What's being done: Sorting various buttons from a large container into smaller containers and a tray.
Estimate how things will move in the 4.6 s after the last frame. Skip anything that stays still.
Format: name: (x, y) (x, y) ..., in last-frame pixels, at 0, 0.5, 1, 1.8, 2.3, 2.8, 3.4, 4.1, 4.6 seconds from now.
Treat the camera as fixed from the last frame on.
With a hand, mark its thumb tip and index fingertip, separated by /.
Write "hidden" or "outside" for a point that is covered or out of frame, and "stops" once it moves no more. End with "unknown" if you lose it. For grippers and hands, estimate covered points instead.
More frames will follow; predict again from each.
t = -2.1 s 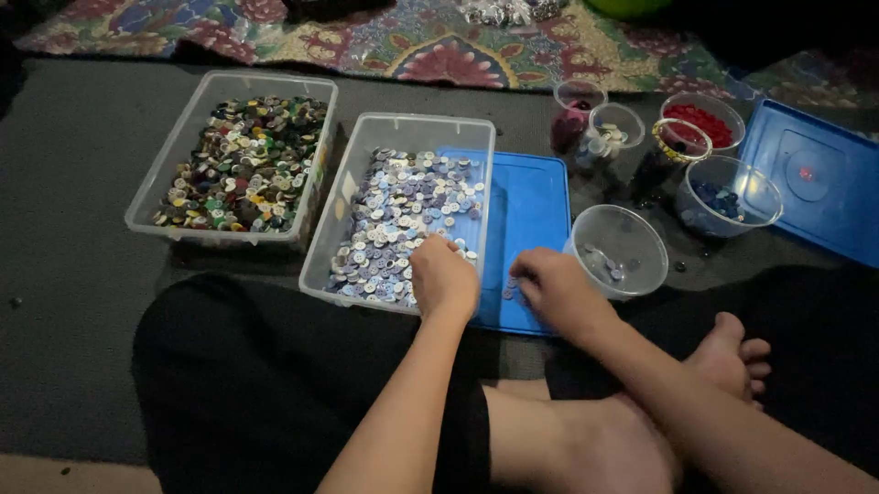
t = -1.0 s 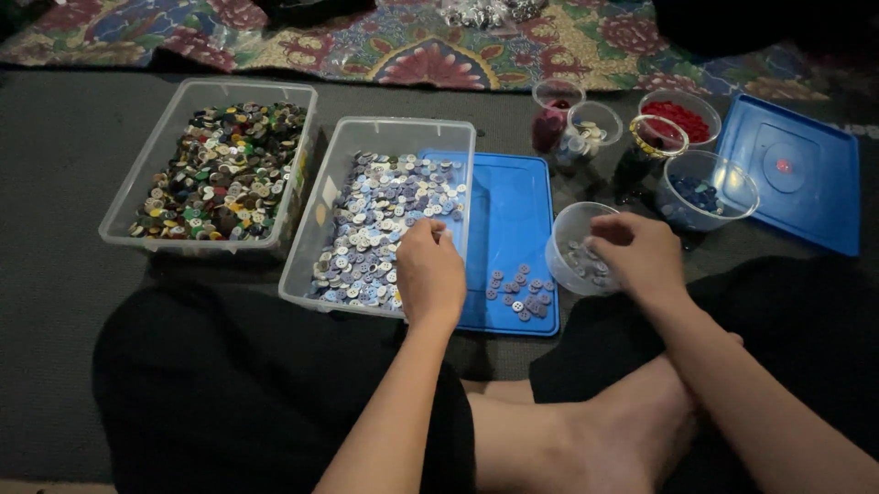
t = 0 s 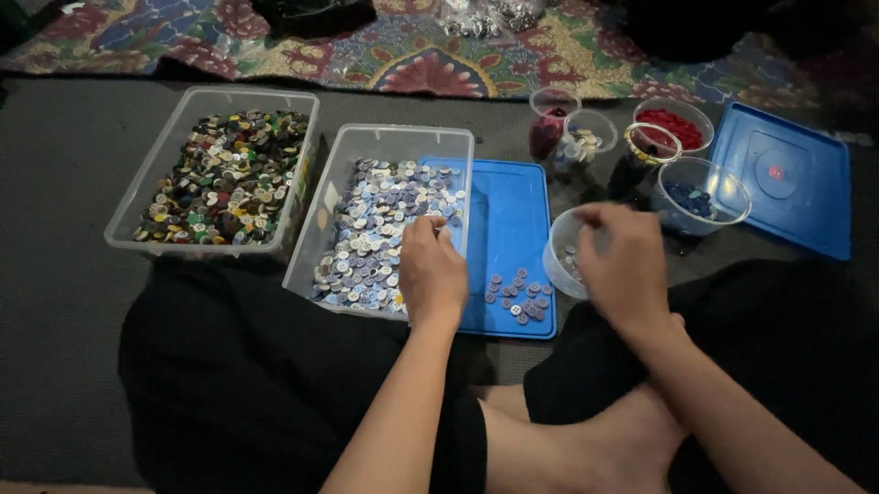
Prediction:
left hand: (439, 234)/(443, 229) (527, 216)/(523, 212) (417, 247)/(418, 223) (401, 275)/(392, 271) (412, 228)/(412, 232) (398, 234)/(400, 222) (438, 228)/(438, 228) (452, 197)/(448, 206) (529, 232)/(522, 232)
right hand: (590, 229)/(576, 217) (575, 259)/(573, 241) (523, 295)/(505, 273) (520, 305)/(515, 306) (515, 295)/(508, 292) (539, 250)/(533, 241) (606, 239)/(606, 223) (565, 231)/(569, 211) (533, 254)/(534, 246)

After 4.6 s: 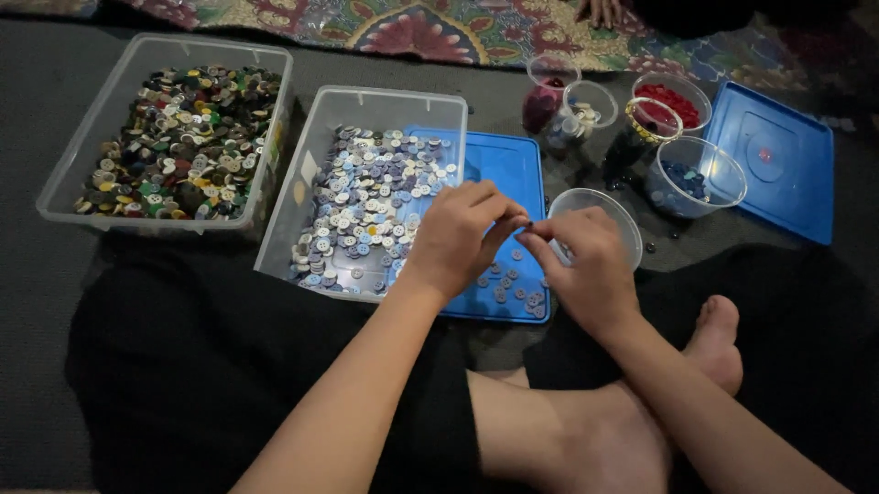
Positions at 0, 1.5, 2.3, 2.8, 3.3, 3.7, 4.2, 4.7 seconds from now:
left hand: (526, 218)/(518, 217) (454, 173)/(457, 187) (489, 259)/(454, 181) (472, 251)/(454, 175) (469, 245)/(451, 177) (422, 199)/(432, 203) (409, 227)/(407, 231) (517, 222)/(508, 169)
right hand: (527, 241)/(529, 233) (545, 220)/(552, 217) (599, 219)/(603, 225) (580, 206)/(585, 206) (539, 256)/(534, 248) (538, 255)/(526, 241) (536, 257)/(522, 246) (537, 237)/(539, 206)

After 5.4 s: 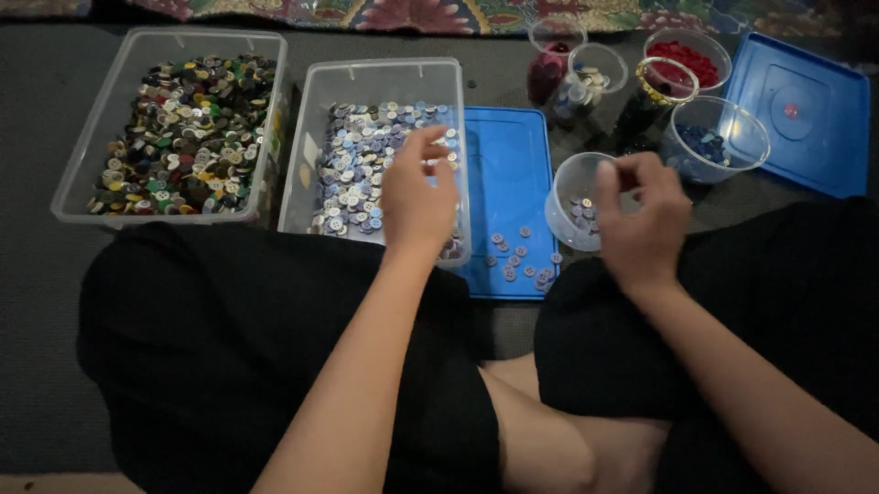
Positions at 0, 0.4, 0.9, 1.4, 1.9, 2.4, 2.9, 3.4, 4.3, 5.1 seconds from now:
left hand: (444, 165)/(446, 133) (410, 216)/(409, 196) (426, 237)/(429, 220) (444, 200)/(436, 205) (422, 200)/(414, 187) (422, 208)/(423, 212) (430, 197)/(428, 201) (443, 165)/(445, 171) (524, 259)/(517, 265) (496, 270)/(499, 260)
right hand: (606, 163)/(605, 173) (609, 174)/(611, 187) (584, 183)/(579, 179) (558, 186)/(556, 178) (538, 217)/(530, 201) (490, 270)/(481, 241) (508, 259)/(502, 262) (507, 261)/(502, 255) (553, 288)/(527, 264) (518, 270)/(514, 264)

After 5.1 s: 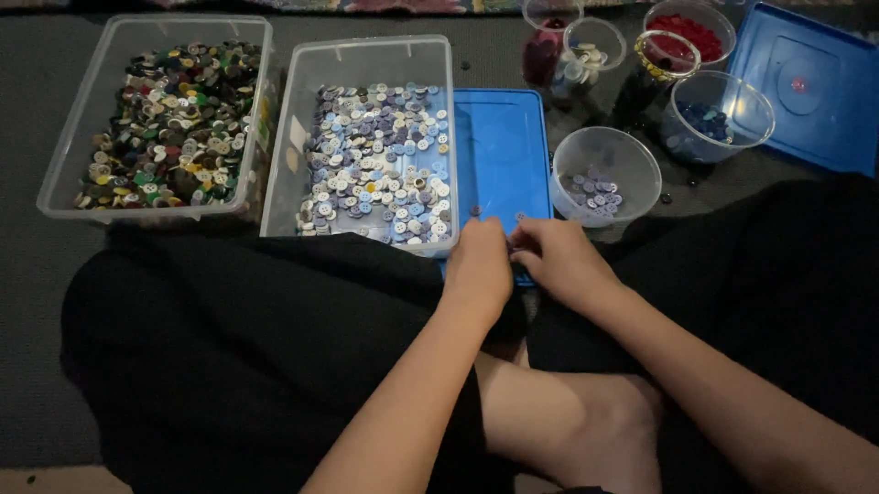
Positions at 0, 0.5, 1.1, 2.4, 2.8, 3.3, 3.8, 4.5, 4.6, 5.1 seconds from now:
left hand: (493, 258)/(496, 248) (518, 207)/(520, 204) (507, 237)/(512, 217) (493, 244)/(503, 255) (483, 227)/(493, 233) (531, 218)/(527, 193) (479, 256)/(487, 218) (502, 236)/(509, 249) (506, 234)/(511, 247) (496, 208)/(496, 199)
right hand: (516, 257)/(512, 251) (539, 212)/(531, 203) (554, 240)/(549, 226) (620, 165)/(627, 161) (589, 187)/(595, 151) (549, 209)/(537, 202) (617, 175)/(626, 148) (528, 235)/(512, 247) (527, 227)/(507, 225) (579, 181)/(563, 154)

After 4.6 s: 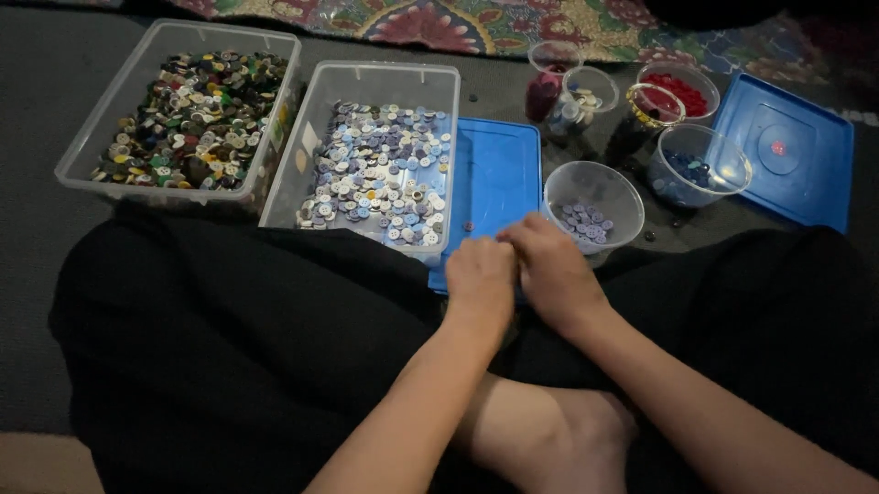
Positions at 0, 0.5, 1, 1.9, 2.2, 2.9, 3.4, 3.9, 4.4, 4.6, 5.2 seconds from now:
dark purple button: hidden hidden hidden hidden hidden (437, 189) (504, 222) hidden hidden hidden hidden
left hand: (496, 255)/(500, 268) (489, 230)/(490, 221) (508, 237)/(510, 192) (410, 238)/(413, 217) (404, 238)/(404, 231) (424, 188)/(421, 193) (502, 224)/(497, 216) (386, 192)/(401, 185) (377, 218)/(378, 213) (378, 214)/(375, 211) (412, 180)/(415, 180)
right hand: (515, 248)/(496, 244) (565, 208)/(551, 181) (523, 232)/(512, 196) (594, 196)/(619, 167) (586, 208)/(612, 168) (515, 219)/(519, 190) (520, 231)/(503, 220) (569, 187)/(568, 189) (479, 280)/(461, 264) (483, 286)/(477, 280) (581, 180)/(595, 166)

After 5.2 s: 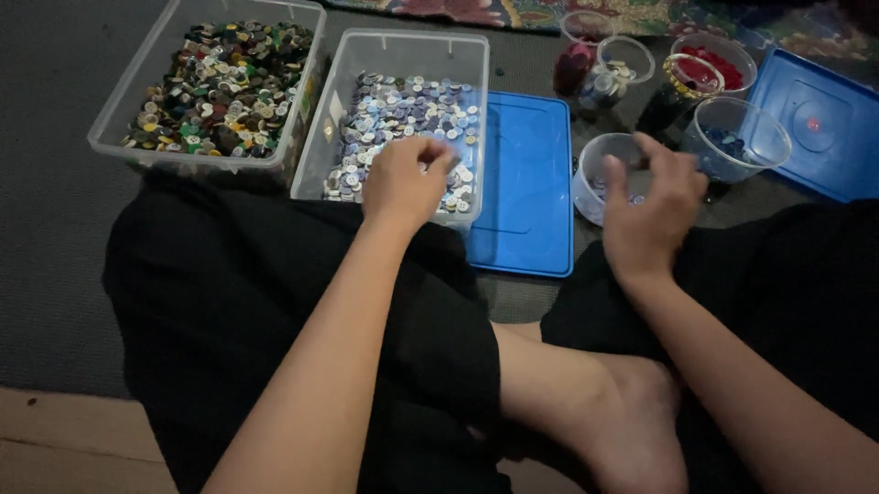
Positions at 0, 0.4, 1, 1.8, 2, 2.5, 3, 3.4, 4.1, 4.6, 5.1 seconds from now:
purple button: (452, 154) (528, 202) hidden hidden hidden hidden hidden hidden hidden hidden hidden
pale lavender button: hidden hidden hidden (488, 153) (529, 187) (526, 194) (593, 170) hidden hidden hidden hidden
left hand: (444, 157)/(446, 157) (516, 204)/(536, 169) (406, 192)/(423, 184) (502, 166)/(492, 156) (525, 192)/(526, 184) (528, 187)/(514, 187) (432, 130)/(431, 147) (422, 180)/(419, 176) (456, 159)/(453, 159) (503, 184)/(503, 163) (421, 183)/(428, 175)
right hand: (616, 158)/(631, 144) (529, 206)/(534, 199) (587, 189)/(608, 139) (535, 195)/(544, 164) (548, 190)/(530, 185) (548, 207)/(532, 192) (620, 156)/(592, 161) (645, 150)/(622, 164) (486, 181)/(485, 159) (514, 181)/(516, 176) (636, 167)/(641, 168)

